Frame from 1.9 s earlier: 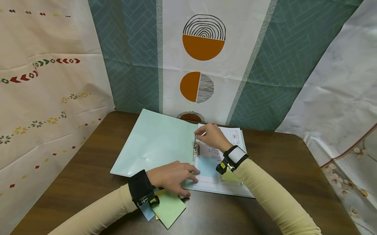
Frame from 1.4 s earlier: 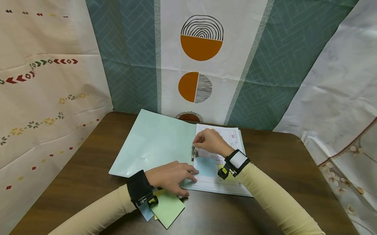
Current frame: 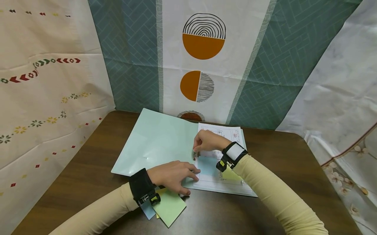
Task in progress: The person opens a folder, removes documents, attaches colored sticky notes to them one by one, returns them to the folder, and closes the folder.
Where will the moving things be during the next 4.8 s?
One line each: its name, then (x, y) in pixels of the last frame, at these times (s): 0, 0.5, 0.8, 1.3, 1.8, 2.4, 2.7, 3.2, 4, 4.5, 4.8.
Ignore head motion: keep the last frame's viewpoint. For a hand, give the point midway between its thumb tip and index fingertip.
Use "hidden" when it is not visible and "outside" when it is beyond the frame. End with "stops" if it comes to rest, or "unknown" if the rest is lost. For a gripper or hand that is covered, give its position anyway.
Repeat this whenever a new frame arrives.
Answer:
right hand: (193, 152) (192, 158) (193, 159) (193, 160) (193, 161) (193, 160) (192, 159) (193, 159) (230, 152) (238, 162) (236, 166)

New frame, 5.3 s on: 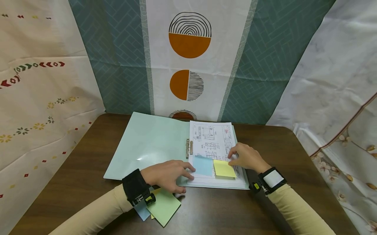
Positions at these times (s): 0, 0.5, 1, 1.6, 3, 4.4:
left hand: (187, 186) (189, 187) (189, 188) (194, 182) (190, 179) (120, 139)
right hand: (227, 163) (215, 160) (209, 161) (209, 159) (209, 164) (208, 165)

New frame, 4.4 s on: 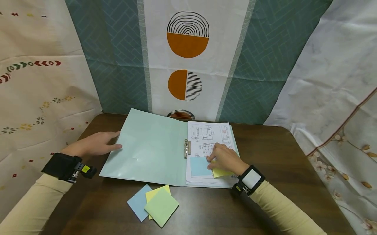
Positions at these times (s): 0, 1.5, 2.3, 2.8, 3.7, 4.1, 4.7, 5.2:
mint green folder: (177, 151) (177, 150) (179, 149) (183, 153) (193, 158) (193, 158) (195, 160) hidden
left hand: (117, 139) (115, 132) (131, 118) (148, 123) (177, 145) (178, 148) (183, 147) unknown
right hand: (206, 165) (236, 158) (232, 159) (221, 158) (216, 160) (218, 154) (208, 149) unknown

